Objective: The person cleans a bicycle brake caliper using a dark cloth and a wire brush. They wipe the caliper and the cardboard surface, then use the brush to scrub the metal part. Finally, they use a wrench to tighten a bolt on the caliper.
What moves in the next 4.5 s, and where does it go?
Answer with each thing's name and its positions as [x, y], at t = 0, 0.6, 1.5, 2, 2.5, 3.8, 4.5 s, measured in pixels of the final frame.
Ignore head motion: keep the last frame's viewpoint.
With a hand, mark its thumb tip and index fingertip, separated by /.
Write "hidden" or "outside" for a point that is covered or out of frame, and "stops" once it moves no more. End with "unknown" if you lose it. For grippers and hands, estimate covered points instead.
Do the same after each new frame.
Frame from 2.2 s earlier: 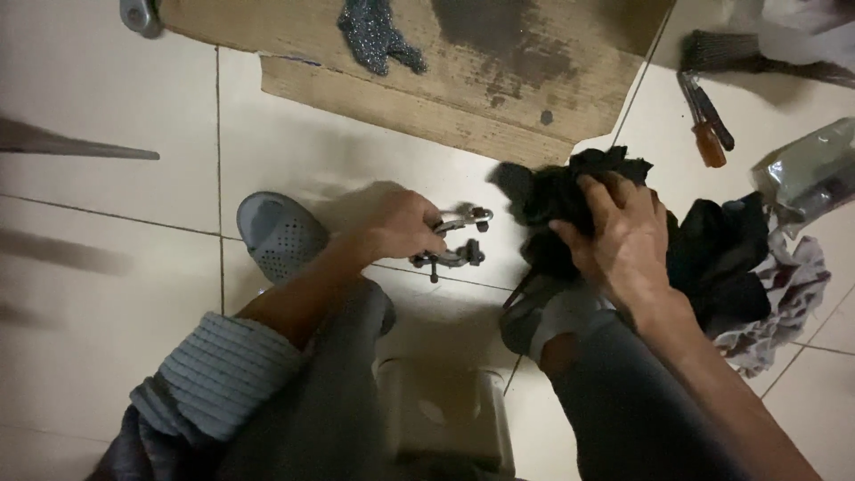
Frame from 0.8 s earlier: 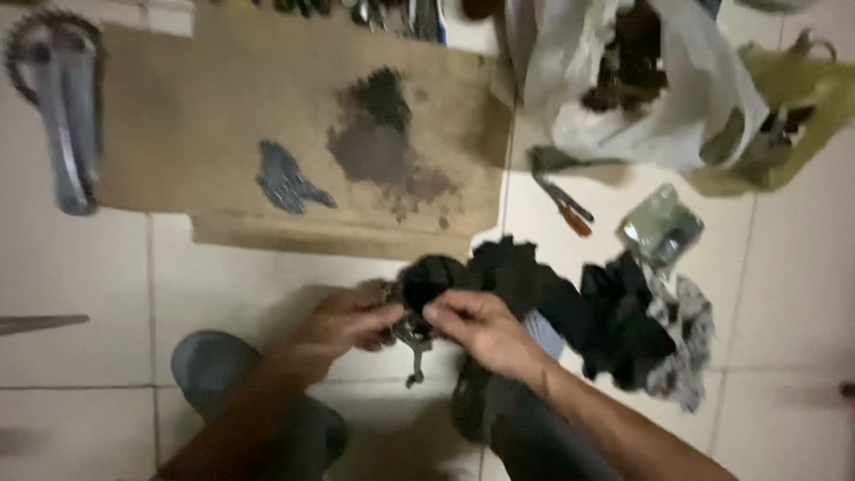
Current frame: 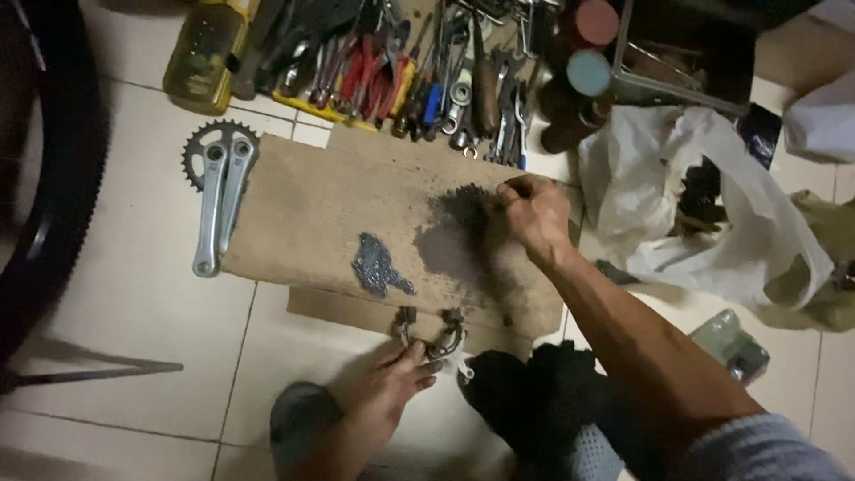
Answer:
metal bicycle brake caliper: [433, 342] [418, 340] [422, 339] [421, 334] [419, 330] [423, 316] [395, 260]
silver offset ring wrench: hidden hidden hidden hidden hidden [471, 156] [501, 379]
left hand: [422, 343]/[422, 343] [410, 348]/[412, 348] [414, 375]/[403, 361] [431, 374]/[421, 351] [428, 368]/[424, 347] [427, 331]/[428, 323] [386, 281]/[400, 262]
right hand: [503, 186]/[500, 187] [469, 106]/[497, 105] [455, 142]/[439, 110] [444, 139]/[429, 116] [432, 140]/[422, 116] [471, 149]/[469, 142] [518, 403]/[485, 346]

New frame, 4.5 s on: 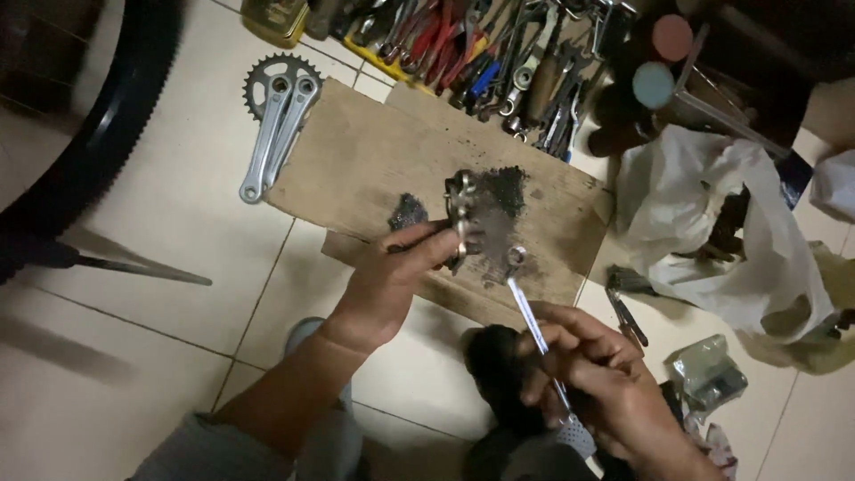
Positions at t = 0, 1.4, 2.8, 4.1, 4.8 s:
metal bicycle brake caliper: [460, 220] [465, 248] [459, 254] [470, 264] [470, 270]
silver offset ring wrench: [540, 341] [518, 308] [566, 301] [516, 322] [525, 323]
left hand: [454, 236]/[459, 224] [471, 275]/[473, 269] [462, 279]/[461, 262] [476, 283]/[473, 268] [475, 288]/[466, 280]
right hand: [554, 363]/[528, 311] [513, 331]/[505, 301] [552, 345]/[580, 282] [515, 337]/[502, 307] [510, 337]/[494, 312]

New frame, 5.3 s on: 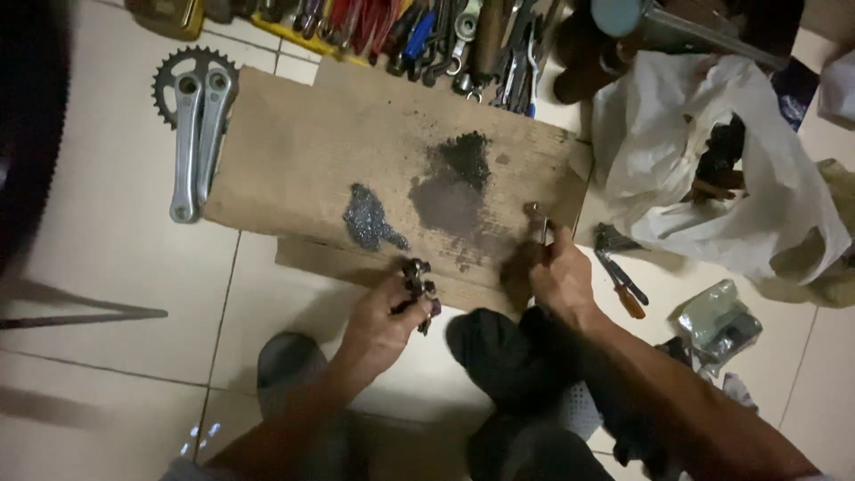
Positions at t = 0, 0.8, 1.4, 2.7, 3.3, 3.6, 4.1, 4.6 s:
metal bicycle brake caliper: [418, 290] [421, 300] [414, 260] [405, 302] [403, 294] [398, 287] [341, 236] [341, 217]
silver offset ring wrench: [544, 238] [514, 231] stops
steel wool scouring pad: [369, 219] [369, 219] [369, 219] [369, 219] [369, 219] [369, 219] [369, 219] [386, 205]
left hand: [433, 296]/[423, 295] [424, 305]/[421, 301] [410, 271]/[406, 259] [393, 302]/[378, 292] [387, 289]/[385, 298] [381, 273]/[375, 279] [325, 225]/[322, 226] [322, 200]/[320, 202]
right hand: [537, 261]/[552, 235] [511, 117]/[516, 112] [446, 272]/[438, 258] [424, 285]/[419, 258] [417, 278]/[423, 256] [432, 275]/[439, 266] [442, 284]/[442, 260] [389, 242]/[405, 228]

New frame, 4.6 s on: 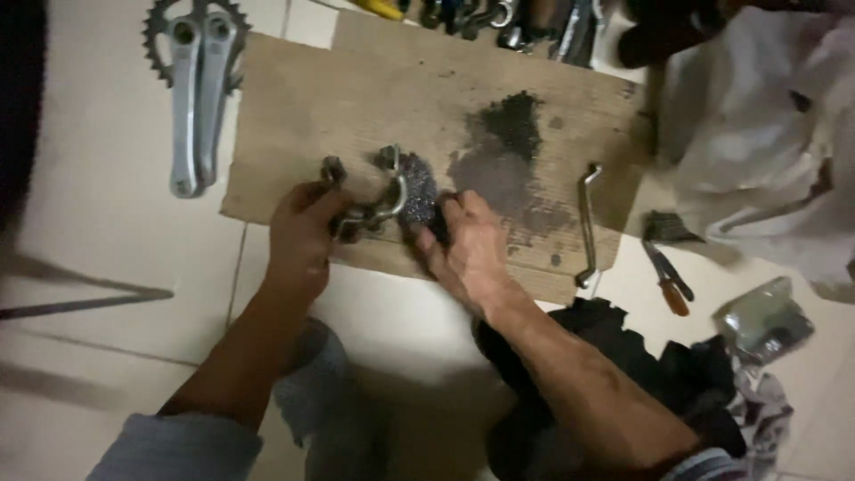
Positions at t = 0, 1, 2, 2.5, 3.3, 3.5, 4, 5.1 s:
metal bicycle brake caliper: [367, 203] [395, 194] stops
steel wool scouring pad: [419, 191] [615, 126] stops
orange-handled screwdriver and thin dark tool: [669, 278] [669, 278] [645, 277] [644, 276] [622, 246] [616, 235] [620, 252] [620, 252]
left hand: [348, 184]/[343, 185] [397, 179]/[381, 188] [414, 189]/[376, 186] [404, 195]/[379, 192] [403, 190]/[388, 203] [363, 181]/[331, 188] [535, 256]/[530, 244] [523, 273]/[521, 284]
right hand: [421, 234]/[439, 216] [573, 265]/[599, 229] [636, 297]/[658, 289] [656, 286]/[658, 282] [612, 264]/[628, 254] [632, 260]/[633, 253] [536, 308]/[520, 289] [525, 319]/[505, 291]

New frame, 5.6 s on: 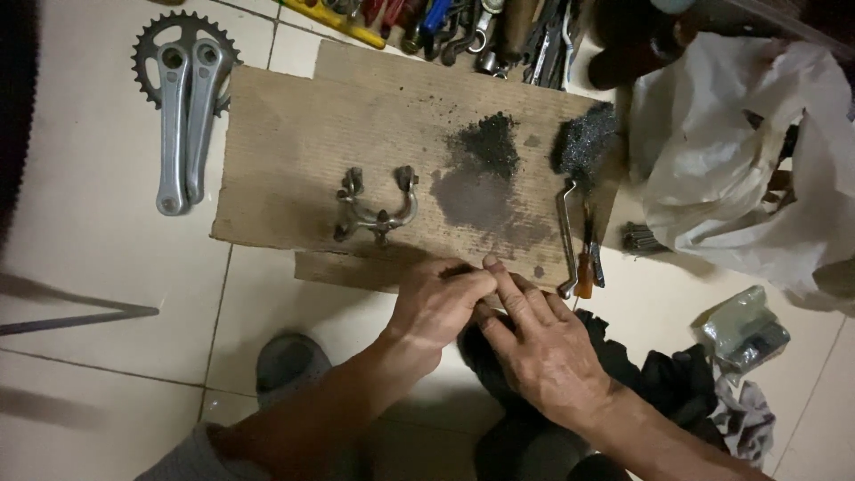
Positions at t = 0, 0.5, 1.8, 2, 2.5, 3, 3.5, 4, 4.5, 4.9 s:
left hand: [486, 289]/[468, 294] [492, 284]/[479, 295] [484, 287]/[484, 284] [496, 296]/[492, 261] [487, 286]/[494, 270] [488, 294]/[499, 283] [486, 282]/[494, 278] [473, 265]/[472, 266] [409, 244]/[386, 205] [385, 233]/[384, 209]
right hand: [497, 332]/[480, 305] [495, 329]/[481, 300] [486, 346]/[474, 326] [473, 356]/[471, 325] [475, 368]/[463, 339] [478, 361]/[469, 339] [472, 370]/[461, 339] [488, 339]/[477, 306] [545, 110]/[548, 105] [555, 115]/[557, 113]

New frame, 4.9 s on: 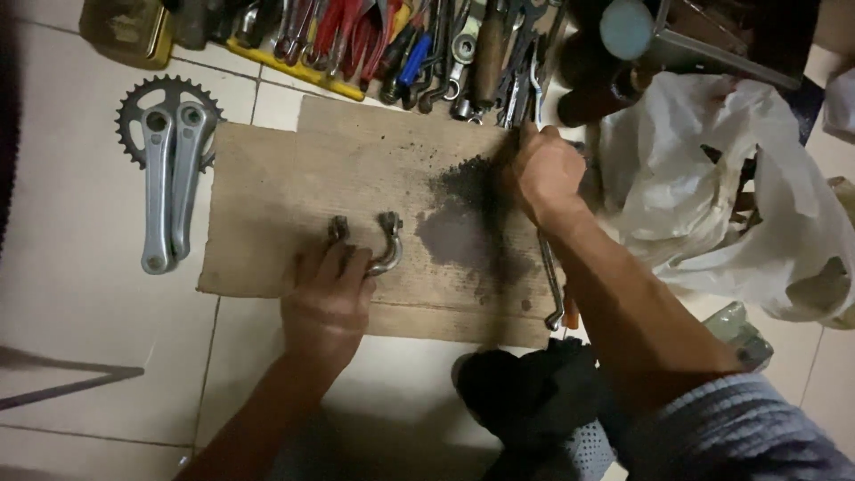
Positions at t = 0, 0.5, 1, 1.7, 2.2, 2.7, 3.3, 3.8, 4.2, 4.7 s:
left hand: [371, 276]/[368, 253] [362, 283]/[357, 259] stops
right hand: [529, 149]/[530, 147] [516, 163]/[517, 160] [495, 135]/[513, 134] [538, 136]/[532, 125] [542, 142]/[542, 127] [512, 140]/[527, 141] [502, 127]/[533, 129] [506, 127]/[530, 135] [525, 124]/[530, 109] [504, 119]/[525, 108]

